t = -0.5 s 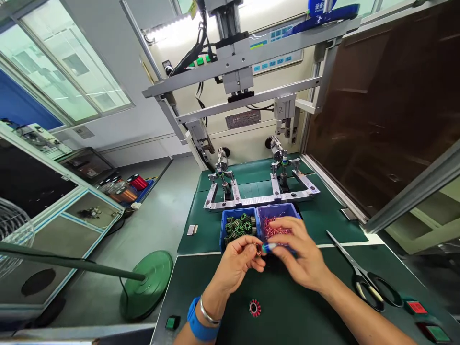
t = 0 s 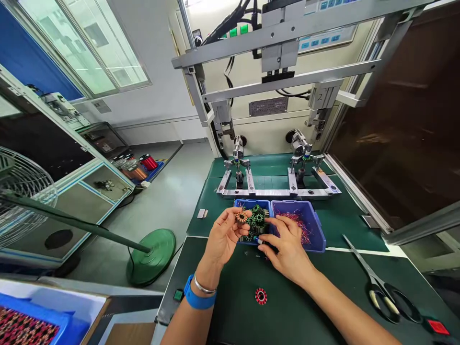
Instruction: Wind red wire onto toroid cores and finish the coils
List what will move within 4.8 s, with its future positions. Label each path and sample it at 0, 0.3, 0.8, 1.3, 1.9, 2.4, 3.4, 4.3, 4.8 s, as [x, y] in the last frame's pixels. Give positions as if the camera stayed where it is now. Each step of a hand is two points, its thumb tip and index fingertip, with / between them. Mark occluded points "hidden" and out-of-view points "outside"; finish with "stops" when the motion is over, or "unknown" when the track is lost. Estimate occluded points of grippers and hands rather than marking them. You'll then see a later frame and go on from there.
copper-wound toroid core: [241, 218] [273, 241] [285, 252] [290, 258] [291, 262] [288, 259] [283, 253] [305, 248] [311, 242]
black-handled scissors: [374, 279] [374, 279] [374, 279] [374, 279] [374, 279] [374, 279] [376, 282] [328, 254] [331, 251]
left hand: [237, 214]/[241, 213] [269, 240]/[264, 233] [275, 247]/[274, 242] [276, 254]/[280, 248] [291, 263]/[291, 267] [294, 259]/[296, 271] [282, 244]/[280, 251] [312, 240]/[302, 243] [316, 237]/[307, 240]
right hand: [261, 241]/[258, 239] [272, 244]/[266, 231] [305, 240]/[294, 232] [291, 254]/[281, 258] [286, 249]/[283, 257] [287, 248]/[284, 258] [387, 299]/[383, 286] [334, 263]/[313, 247] [338, 256]/[319, 250]

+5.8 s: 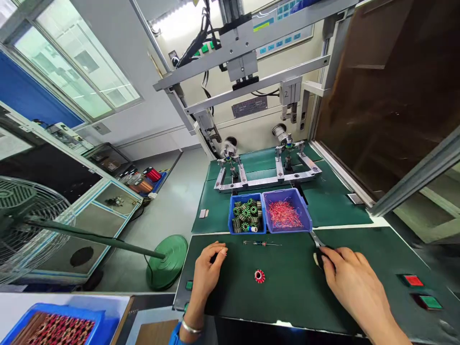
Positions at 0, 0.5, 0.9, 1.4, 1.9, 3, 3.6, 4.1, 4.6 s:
red-wound toroid core: [259, 276] [260, 276] [273, 227] [267, 230] [233, 208] [265, 227] [270, 236] [275, 240] [271, 236]
black-handled scissors: [320, 246] [337, 252] stops
blue and white plug: [258, 275] [258, 274] [272, 225] [273, 226] [260, 219] hidden hidden hidden hidden
left hand: [224, 249]/[227, 251] [226, 253]/[227, 248] [269, 230]/[268, 217] [264, 227]/[267, 226] [232, 207]/[233, 202] [263, 229]/[261, 224] [268, 233]/[276, 232] [276, 235]/[280, 242] [278, 234]/[282, 244]
right hand: [328, 256]/[323, 249] [263, 289]/[257, 272] [264, 237]/[261, 223] [274, 222]/[267, 223] [263, 219]/[258, 215] [267, 229]/[260, 219] [267, 225]/[267, 232] [268, 226]/[272, 235] [270, 224]/[270, 231]

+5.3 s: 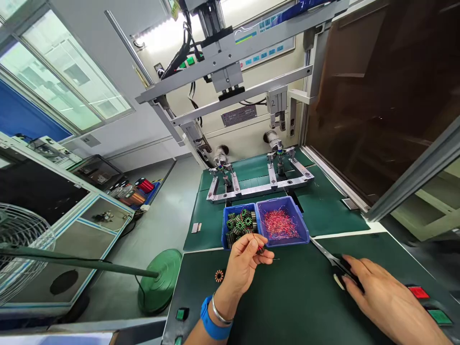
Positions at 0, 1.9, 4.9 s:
red-wound toroid core: [260, 249] hidden [218, 276]
black-handled scissors: [336, 264] [347, 261] [347, 261]
small core on thin metal rod: hidden [261, 260] [263, 246]
left hand: [259, 239]/[262, 246] [203, 280]/[208, 279] [260, 246]/[262, 240]
right hand: [349, 272]/[342, 259] [318, 289]/[314, 276] [272, 232]/[273, 242]

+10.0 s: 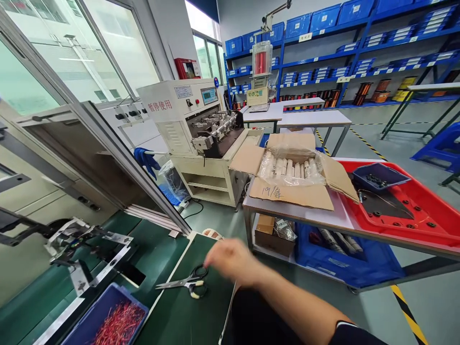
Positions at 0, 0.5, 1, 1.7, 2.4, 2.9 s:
right hand: [227, 224]/[224, 237] [242, 220]/[243, 236] outside/[168, 341] outside outside outside

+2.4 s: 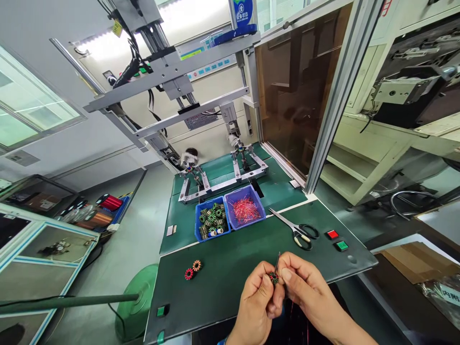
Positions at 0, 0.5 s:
right hand: [281, 267]/[285, 283] [288, 262]/[278, 268]

